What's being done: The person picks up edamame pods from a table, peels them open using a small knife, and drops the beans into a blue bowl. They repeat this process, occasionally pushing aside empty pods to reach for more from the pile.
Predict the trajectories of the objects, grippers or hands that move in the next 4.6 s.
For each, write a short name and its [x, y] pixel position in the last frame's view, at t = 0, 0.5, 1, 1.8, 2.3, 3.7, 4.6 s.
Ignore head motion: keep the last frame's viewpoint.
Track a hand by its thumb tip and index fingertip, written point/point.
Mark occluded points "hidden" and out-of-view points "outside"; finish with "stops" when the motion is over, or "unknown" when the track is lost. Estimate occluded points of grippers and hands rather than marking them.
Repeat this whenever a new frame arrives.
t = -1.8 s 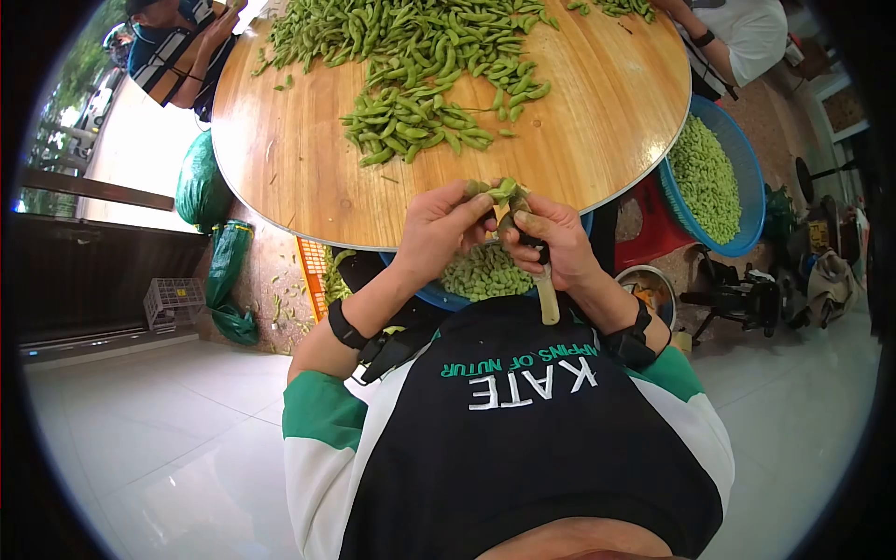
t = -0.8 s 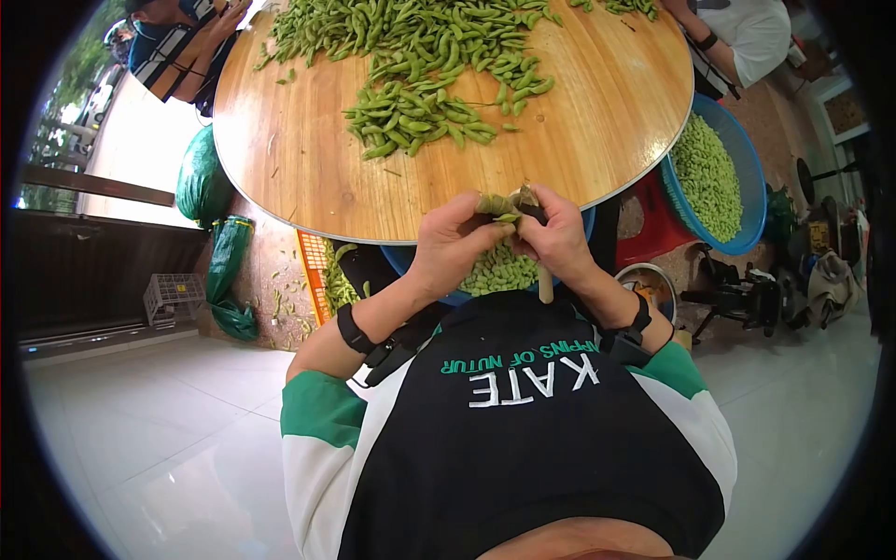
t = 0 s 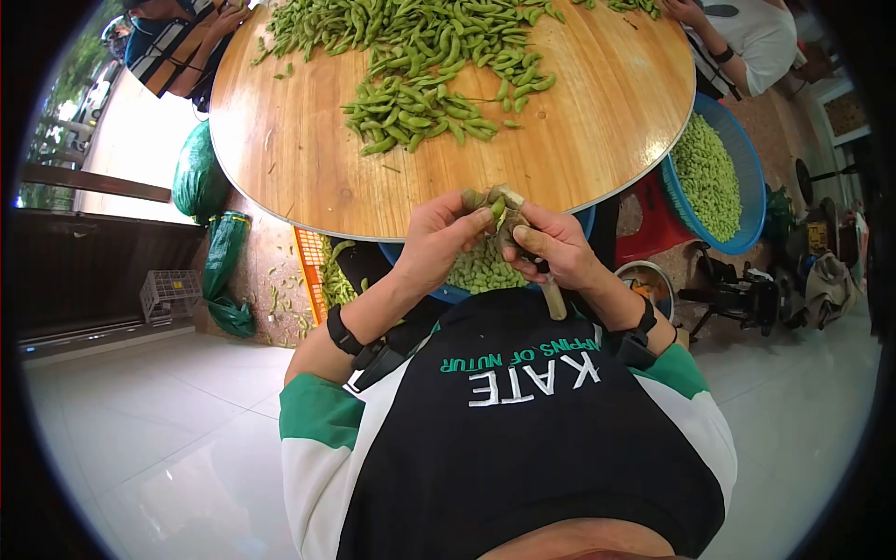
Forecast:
small knife with pale handle: [545, 277] [541, 270] [537, 242] [540, 267] [529, 269] [544, 268] [560, 274]
green edamame pod: hidden hidden hidden [389, 153] [478, 195] [498, 193] [510, 228]
left hand: [487, 216]/[494, 210] [483, 204]/[492, 202] [487, 221]/[491, 224] [384, 168]/[380, 161] [470, 205]/[468, 198] [490, 208]/[484, 209] [489, 238]/[487, 233]
right hand: [521, 230]/[492, 203] [511, 235]/[495, 209] [507, 236]/[504, 213] [514, 230]/[494, 216] [502, 210]/[474, 191] [523, 214]/[505, 210] [521, 233]/[514, 226]

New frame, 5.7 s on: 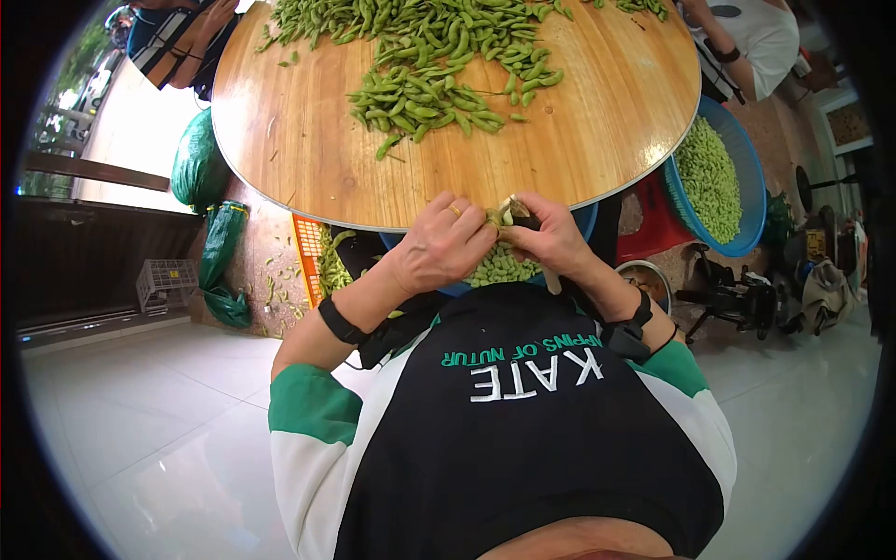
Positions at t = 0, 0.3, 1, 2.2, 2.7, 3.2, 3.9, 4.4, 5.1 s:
small knife with pale handle: [549, 269] [542, 272] [524, 243] [530, 258] [534, 259] [536, 226] [540, 234] [547, 224] [536, 256]
green edamame pod: [498, 217] [479, 232] hidden hidden hidden hidden hidden hidden hidden
short green edamame pod: [386, 146] [386, 146] [386, 140] [486, 183] [488, 186] [496, 202] [481, 176] [397, 180] [302, 191]
left hand: [482, 239]/[478, 236] [461, 252]/[460, 248] [398, 157]/[393, 147] [477, 194]/[480, 189] [479, 198]/[478, 188] [486, 200]/[490, 199] [477, 192]/[478, 190] [343, 144]/[343, 129] [419, 169]/[421, 159]
right hand: [503, 233]/[505, 230] [496, 243]/[490, 233] [496, 249]/[488, 247] [503, 210]/[481, 193] [504, 216]/[481, 191] [513, 230]/[495, 193] [513, 245]/[511, 236] [521, 226]/[515, 215] [508, 213]/[489, 191]

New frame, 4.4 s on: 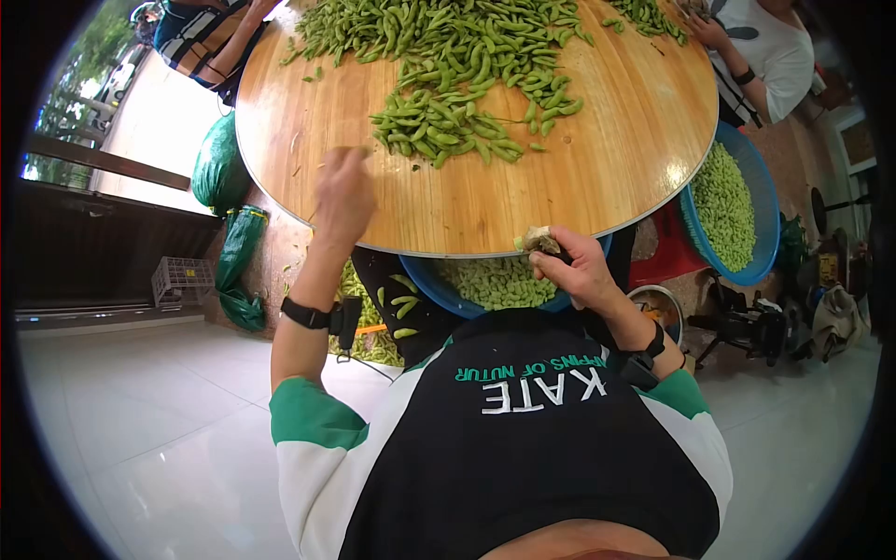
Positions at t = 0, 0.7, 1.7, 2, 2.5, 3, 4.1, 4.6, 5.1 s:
small knife with pale handle: [560, 256] [547, 287] [552, 293] [556, 292] [557, 299] [564, 292] [590, 284] [529, 260] [543, 286]
short green edamame pod: [415, 207] [324, 211] stops
green edamame pod: hidden [452, 193] [516, 220] [518, 224] [524, 218] [529, 226] hidden hidden hidden
green edamame pod: hidden hidden hidden hidden hidden hidden hidden [422, 137] [503, 197]
left hand: [366, 168]/[366, 153] [439, 198]/[441, 188] [503, 235]/[513, 229] [501, 228]/[508, 223] [508, 236]/[502, 233] [517, 237]/[508, 248] [391, 208]/[393, 195] [418, 159]/[423, 143] [491, 209]/[492, 201]
right hand: [535, 258]/[529, 247] [523, 245]/[505, 222] [532, 246]/[507, 223] [536, 245]/[516, 232] [541, 231]/[516, 214] [538, 242]/[534, 220] [519, 279]/[512, 265] [510, 267]/[499, 248] [519, 231]/[502, 233]

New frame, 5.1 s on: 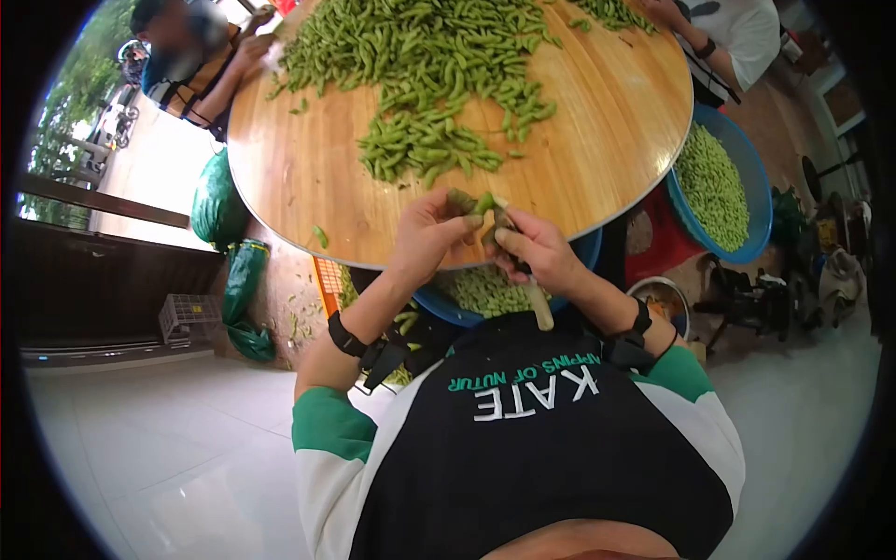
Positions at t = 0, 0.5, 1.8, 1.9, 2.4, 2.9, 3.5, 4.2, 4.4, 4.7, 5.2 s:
small knife with pale handle: [531, 284] [533, 289] [539, 283] [541, 244] [525, 266] [522, 289] [537, 282] [531, 288] [534, 289] [535, 287] [547, 294]
green edamame pod: [483, 204] [485, 212] [508, 223] [510, 230] [507, 265] hidden hidden hidden hidden hidden hidden
green edamame pod: hidden hidden hidden hidden hidden hidden [412, 173] [479, 216] [482, 215] [484, 220] [495, 228]
left hand: [473, 217]/[474, 209] [479, 228]/[479, 227] [496, 242]/[488, 241] [497, 248]/[489, 244] [503, 283]/[492, 280] [357, 297]/[351, 290] [413, 185]/[400, 170] [478, 232]/[473, 221] [478, 232]/[475, 220] [480, 236]/[473, 227] [485, 237]/[477, 235]
right hand: [501, 235]/[486, 238] [507, 236]/[484, 225] [515, 236]/[507, 216] [514, 241]/[510, 217] [514, 271]/[512, 259] [513, 295]/[510, 283] [509, 239]/[489, 219] [502, 234]/[481, 223] [504, 240]/[478, 214] [504, 240]/[483, 222] [517, 238]/[493, 230]

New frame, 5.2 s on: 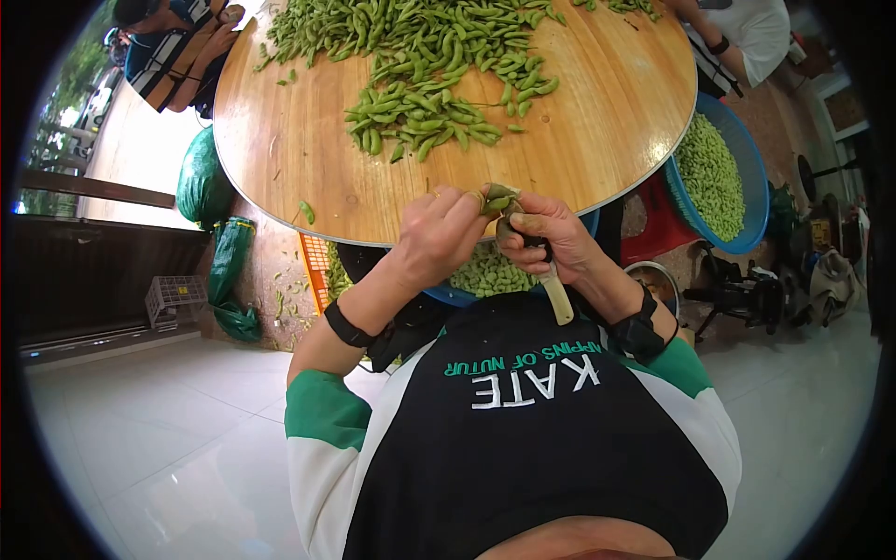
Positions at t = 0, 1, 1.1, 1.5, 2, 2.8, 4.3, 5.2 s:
small knife with pale handle: [549, 276] [540, 237] [545, 237] [584, 278] [558, 273] [538, 262] [556, 269] [587, 286]
green edamame pod: [496, 204] [502, 214] [505, 216] [529, 214] hidden hidden hidden hidden
green edamame pod: hidden hidden hidden hidden hidden [496, 188] [509, 194] [529, 225]
left hand: [484, 214]/[476, 211] [497, 203]/[510, 201] [500, 210]/[512, 203] [510, 244]/[520, 221] [391, 211]/[386, 205] [483, 191]/[485, 197] [507, 198]/[503, 199] [508, 242]/[525, 214]
right hand: [518, 216]/[494, 206] [517, 229]/[502, 211] [524, 231]/[507, 209] [555, 231]/[532, 210] [523, 227]/[503, 205] [511, 215]/[488, 192] [530, 220]/[507, 193] [548, 247]/[527, 221]

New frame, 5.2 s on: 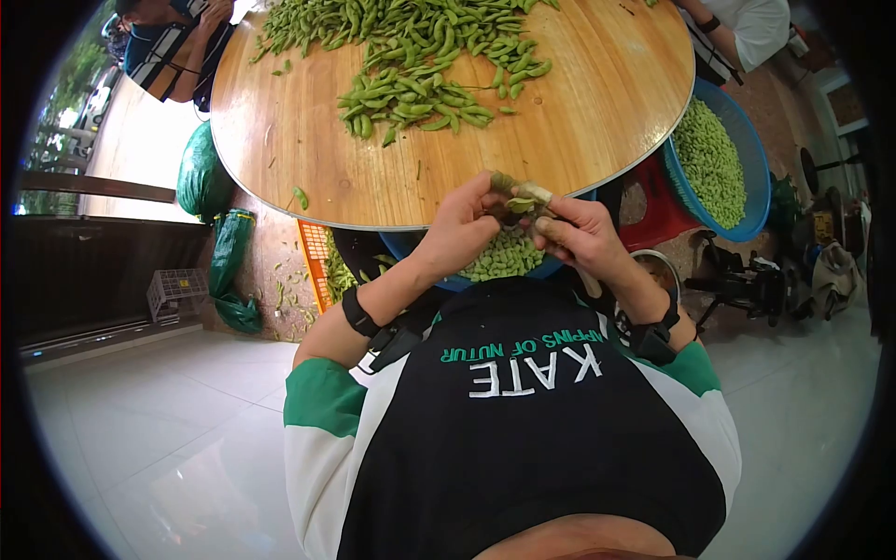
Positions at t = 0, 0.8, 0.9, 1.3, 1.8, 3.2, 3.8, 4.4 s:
small knife with pale handle: [580, 266] [543, 249] [542, 248] [522, 242] [516, 246] [539, 246] [541, 211] [546, 212]
green edamame pod: hidden [361, 119] [360, 119] [392, 136] [462, 167] [490, 172] [507, 193] [488, 206]
left hand: [498, 222]/[515, 193] [363, 125]/[349, 129] [366, 127]/[351, 127] [382, 156]/[377, 148] [450, 186]/[453, 177] [470, 177]/[484, 182] [493, 216]/[479, 216] [470, 226]/[459, 200]
right hand: [539, 226]/[518, 200] [512, 206]/[493, 192] [510, 206]/[492, 193] [486, 196]/[467, 186] [485, 191]/[459, 178] [511, 193]/[490, 184] [516, 201]/[514, 166] [510, 225]/[514, 194]

